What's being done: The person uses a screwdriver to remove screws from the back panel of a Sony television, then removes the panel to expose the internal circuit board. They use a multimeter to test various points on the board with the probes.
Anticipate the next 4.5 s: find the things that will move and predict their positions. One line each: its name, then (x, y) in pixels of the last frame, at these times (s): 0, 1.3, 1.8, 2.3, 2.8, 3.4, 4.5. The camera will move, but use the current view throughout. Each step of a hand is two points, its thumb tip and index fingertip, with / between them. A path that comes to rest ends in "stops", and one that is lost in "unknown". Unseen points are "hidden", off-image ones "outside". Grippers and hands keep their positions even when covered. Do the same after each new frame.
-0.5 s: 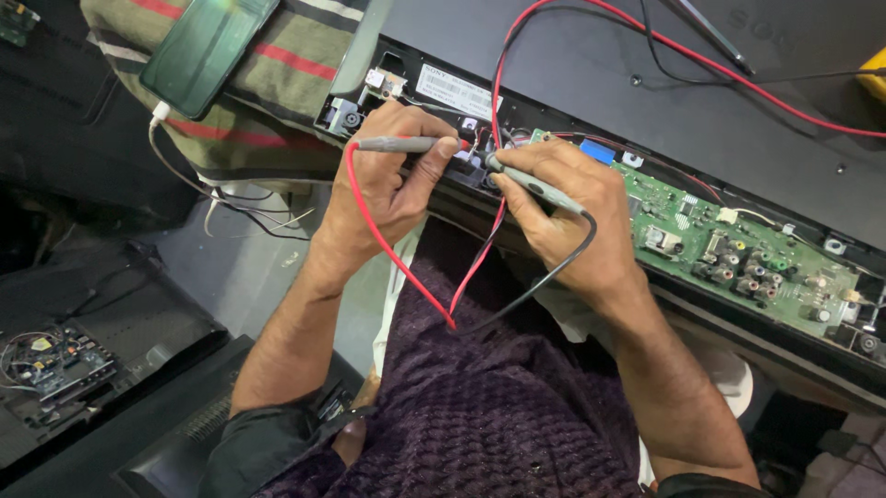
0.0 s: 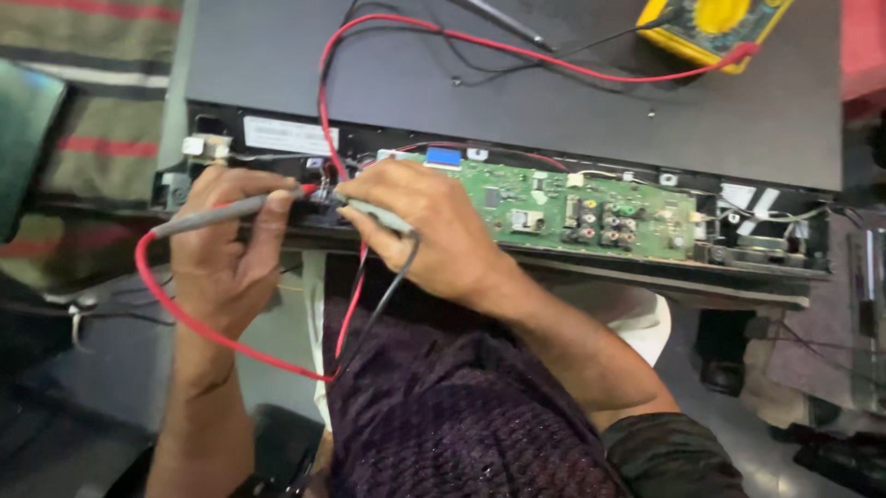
grey multimeter probe with red lead: (233, 210) (231, 209) (218, 209) (514, 255) (537, 255) (539, 255) (555, 189)
grey multimeter probe with black lead: (374, 213) (379, 214) (417, 256) (731, 253) (670, 224) (735, 214) (734, 221)
left hand: (287, 188)/(284, 189) (286, 187)/(285, 191) (263, 193)/(270, 192) (551, 242)/(548, 212) (574, 239)/(571, 202) (575, 240)/(574, 200) (594, 187)/(591, 156)
right hand: (347, 217)/(344, 189) (353, 218)/(351, 190) (385, 242)/(389, 201) (694, 235)/(697, 214) (643, 214)/(640, 180) (697, 191)/(688, 168) (675, 191)/(678, 186)

